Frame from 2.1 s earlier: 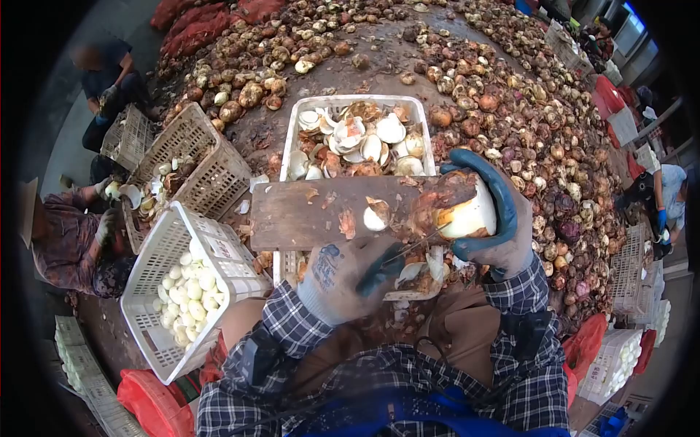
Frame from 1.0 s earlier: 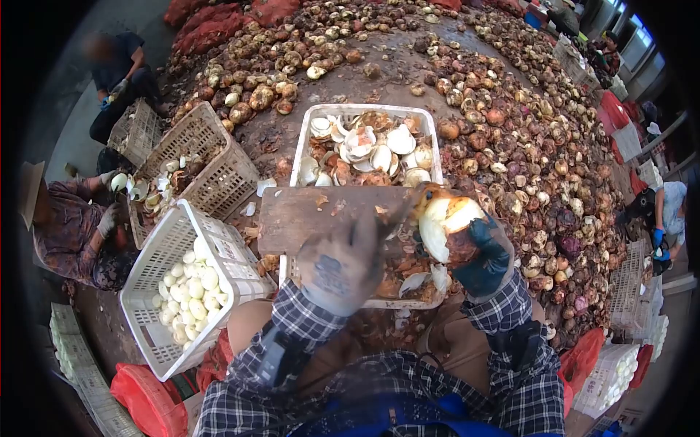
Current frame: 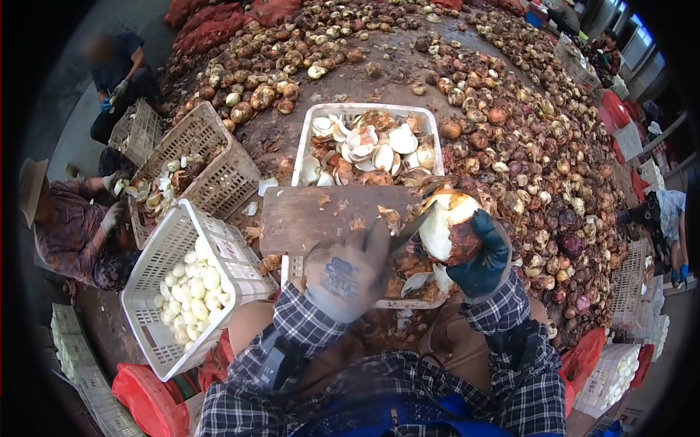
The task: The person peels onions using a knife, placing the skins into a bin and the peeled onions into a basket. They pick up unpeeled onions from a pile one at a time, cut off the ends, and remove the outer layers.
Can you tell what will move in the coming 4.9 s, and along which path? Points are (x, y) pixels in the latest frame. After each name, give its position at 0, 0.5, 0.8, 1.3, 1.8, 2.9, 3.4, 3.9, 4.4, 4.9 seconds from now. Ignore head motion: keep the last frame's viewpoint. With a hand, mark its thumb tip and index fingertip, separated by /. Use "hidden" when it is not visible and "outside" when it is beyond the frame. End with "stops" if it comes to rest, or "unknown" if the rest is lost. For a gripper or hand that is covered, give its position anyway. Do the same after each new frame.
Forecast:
knife with wooden handle: (405, 234) (409, 240) (408, 242) (410, 240) (393, 234) (387, 288) (368, 206) (412, 231) (385, 223) (385, 228)
large onion with dark brown skin: (451, 226) (449, 225) (448, 225) (448, 224) (442, 217) (409, 242) (431, 229) (451, 212) (443, 228) (434, 241)
left hand: (381, 265)/(382, 220) (386, 269)/(385, 227) (384, 262)/(383, 227) (386, 265)/(383, 233) (383, 258)/(387, 224) (374, 217)/(391, 205) (398, 220)/(395, 206) (404, 257)/(398, 217) (382, 254)/(381, 240) (384, 241)/(404, 230)
right hand: (483, 215)/(450, 200) (478, 217)/(450, 201) (473, 224)/(450, 199) (468, 223)/(451, 201) (424, 243)/(455, 182) (395, 276)/(430, 183) (429, 248)/(428, 204) (455, 231)/(457, 192) (430, 260)/(445, 189) (424, 276)/(441, 187)

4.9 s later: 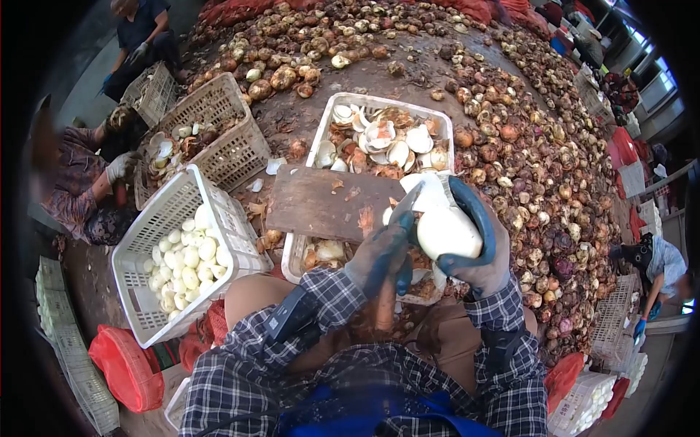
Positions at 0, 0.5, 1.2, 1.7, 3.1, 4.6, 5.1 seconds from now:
knife with wooden handle: (400, 216) (390, 210) (417, 209) (378, 183) hidden (395, 235) (401, 213)
large onion with dark brown skin: (448, 233) (443, 206) (452, 223) (418, 237) (486, 252) hidden hidden
left hand: (399, 228)/(417, 222) (416, 223)/(412, 215) (424, 224)/(416, 198) (399, 203)/(403, 197) (434, 248)/(436, 221) (408, 228)/(419, 221) (404, 223)/(408, 224)
right hand: (438, 263)/(460, 185) (443, 227)/(456, 194) (439, 236)/(455, 201) (393, 267)/(432, 188) (468, 273)/(489, 223) (599, 343)/(598, 334) (489, 229)/(496, 209)

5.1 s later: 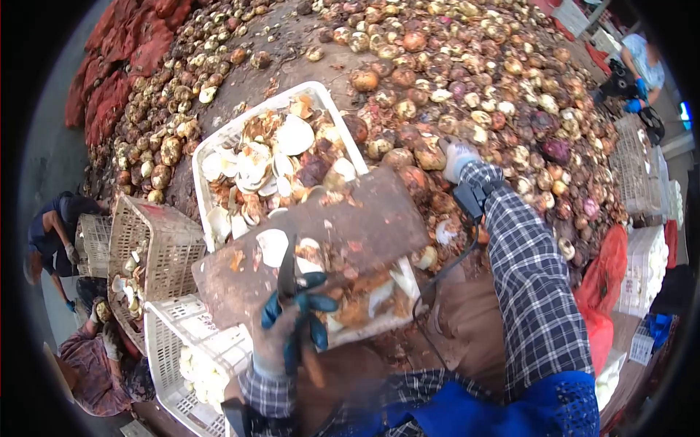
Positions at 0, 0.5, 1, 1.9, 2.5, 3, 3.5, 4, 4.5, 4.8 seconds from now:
knife with wooden handle: (290, 282) (326, 268) (323, 285) (314, 267) (305, 322) (309, 298) hidden hidden hidden hidden
large onion with orange skin: hidden (434, 154) (426, 150) (439, 158) (364, 245) (322, 274) (329, 279) (332, 279) (331, 270) (335, 263)
left hand: (294, 300)/(312, 281) (335, 289)/(332, 272) (334, 316)/(331, 292) (324, 279)/(329, 265) (300, 301)/(309, 281) (322, 312)/(317, 301) (328, 333)/(312, 316) (340, 320)/(320, 300) (334, 318)/(323, 297) (337, 311)/(325, 289)
right hand: (448, 169)/(443, 140) (439, 160)/(448, 140) (420, 152)/(447, 136) (445, 152)/(445, 142) (357, 227)/(376, 194) (324, 252)/(329, 225) (328, 251)/(327, 231) (331, 253)/(331, 232) (323, 245)/(331, 226) (326, 239)/(337, 221)

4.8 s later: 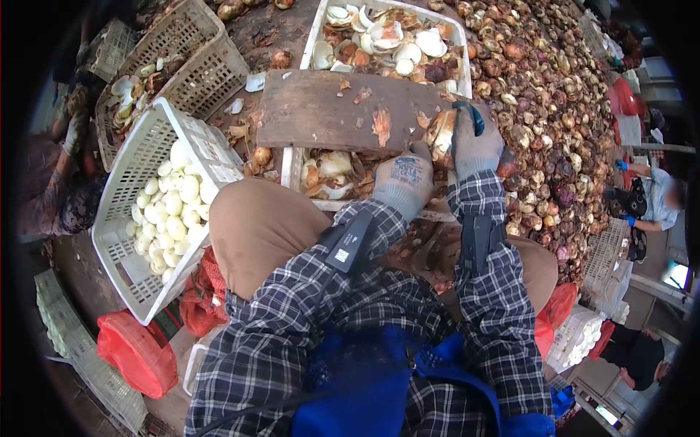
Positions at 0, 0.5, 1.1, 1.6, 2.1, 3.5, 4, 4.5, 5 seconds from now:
large onion with orange skin: (444, 135) (448, 132) (456, 132) (468, 128) hidden (466, 147) (455, 146) (455, 141) (456, 147)
left hand: (420, 174)/(412, 154) (429, 178)/(415, 155) (394, 143)/(383, 140) (415, 117)/(421, 114) unknown
right hand: (460, 112)/(466, 109) (462, 99)/(468, 99) (488, 117)/(491, 118) (484, 114)/(482, 104) (478, 121)/(491, 111) (492, 134)/(483, 112) (475, 131)/(476, 113) (473, 131)/(485, 117) (454, 135)/(473, 115)

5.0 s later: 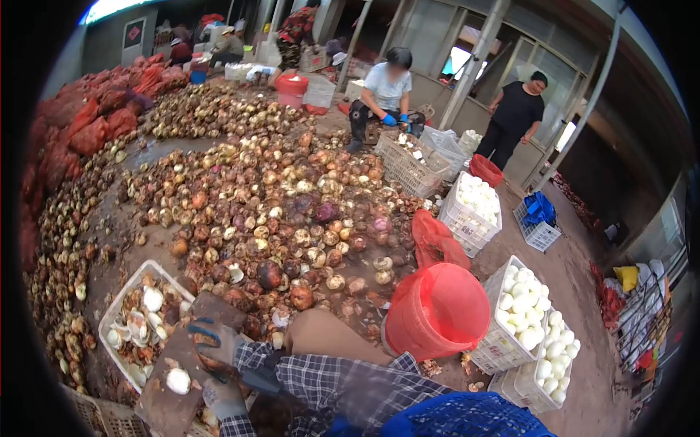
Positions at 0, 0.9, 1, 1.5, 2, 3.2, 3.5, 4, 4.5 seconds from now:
knife with wooden handle: hidden hidden hidden hidden hidden (174, 363) (179, 352) (197, 360) (184, 359)
large onion with orange skin: (210, 352) (209, 348) (210, 333) (204, 339) (216, 328) (202, 318) (199, 330) (202, 326) (209, 309)
left hand: (227, 371)/(214, 372) (228, 371)/(216, 368) (223, 372)/(214, 370) (204, 369)/(197, 366) (201, 364)/(197, 361) (191, 385)/(176, 363) (195, 378)/(183, 364) (208, 396)/(182, 364) (198, 394)/(183, 370)
right hand: (201, 350)/(192, 327) (199, 330)/(190, 320) (202, 307)/(196, 303) (219, 353)/(186, 314) (231, 348)/(207, 303) (211, 346)/(188, 282) (216, 357)/(185, 294) (218, 355)/(188, 292) (218, 333)/(197, 281)

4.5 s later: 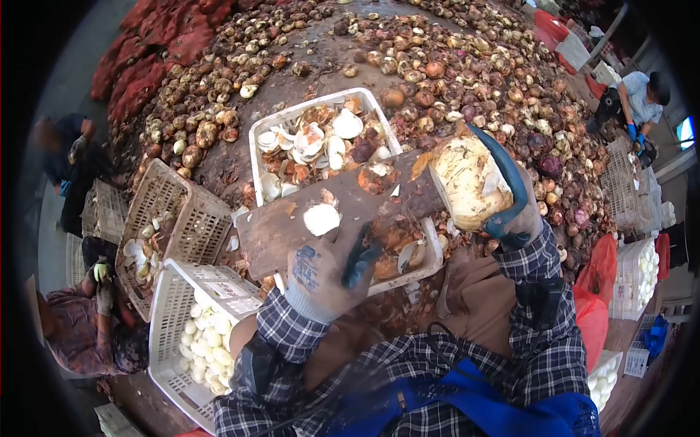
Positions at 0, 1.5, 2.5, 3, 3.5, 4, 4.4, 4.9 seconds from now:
knife with wooden handle: (383, 213) (381, 206) (357, 239) (368, 203) (366, 219) (357, 229) (354, 206) (363, 206)
large onion with orange skin: (471, 181) (443, 193) (389, 201) (424, 192) (422, 193) (389, 215) (398, 210) (392, 199)
left hand: (364, 264)/(370, 225) (371, 243)/(363, 205) (334, 212)/(355, 195) (370, 233)/(364, 197) (370, 242)/(352, 208) (363, 245)/(352, 222) (357, 222)/(355, 220) (367, 222)/(353, 211)
right hand: (472, 218)/(469, 139) (460, 214)/(446, 157) (407, 233)/(407, 168) (450, 191)/(425, 167) (414, 215)/(434, 159) (384, 241)/(400, 182) (406, 237)/(396, 174) (381, 221)/(410, 168)

